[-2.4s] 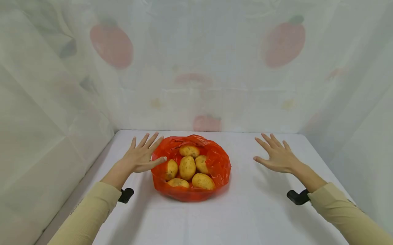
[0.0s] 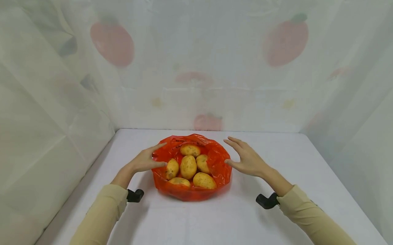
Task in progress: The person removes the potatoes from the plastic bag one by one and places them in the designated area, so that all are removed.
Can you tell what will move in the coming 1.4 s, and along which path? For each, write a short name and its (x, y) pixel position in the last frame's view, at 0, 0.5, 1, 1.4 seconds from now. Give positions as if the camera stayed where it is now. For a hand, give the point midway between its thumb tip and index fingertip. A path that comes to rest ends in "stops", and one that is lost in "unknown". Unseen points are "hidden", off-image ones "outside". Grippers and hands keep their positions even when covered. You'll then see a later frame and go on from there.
right hand: (221, 152) (215, 154) (208, 156) (201, 160)

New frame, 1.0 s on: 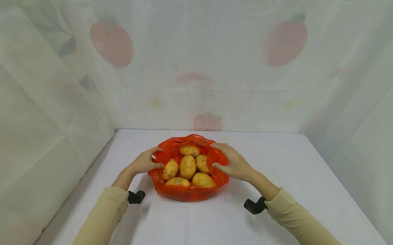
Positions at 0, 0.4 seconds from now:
right hand: (207, 156) (200, 160)

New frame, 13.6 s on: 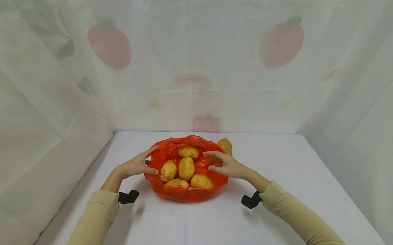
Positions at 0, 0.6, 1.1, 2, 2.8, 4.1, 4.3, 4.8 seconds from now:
large yellow potato: (202, 182) (202, 182) (201, 182) (201, 183) (201, 179) (212, 161) (215, 157) (223, 150)
right hand: (202, 163) (197, 173) (197, 180) (195, 184) (196, 178) (208, 159) (211, 156) (220, 149)

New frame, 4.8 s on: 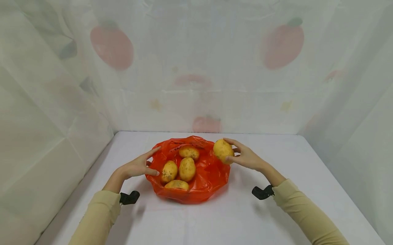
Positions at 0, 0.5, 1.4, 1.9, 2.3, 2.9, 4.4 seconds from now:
large yellow potato: (223, 151) (229, 148) (239, 146) (241, 147) (242, 149) stops
right hand: (221, 150) (226, 146) (236, 143) (238, 144) stops

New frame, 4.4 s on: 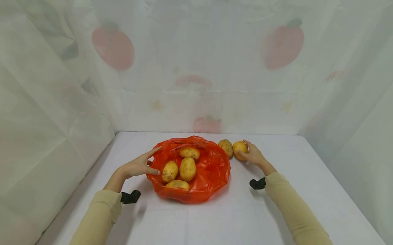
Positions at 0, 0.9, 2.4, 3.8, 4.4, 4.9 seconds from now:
right hand: (237, 146) (238, 143) (208, 158) (179, 177) (175, 183) (173, 188)

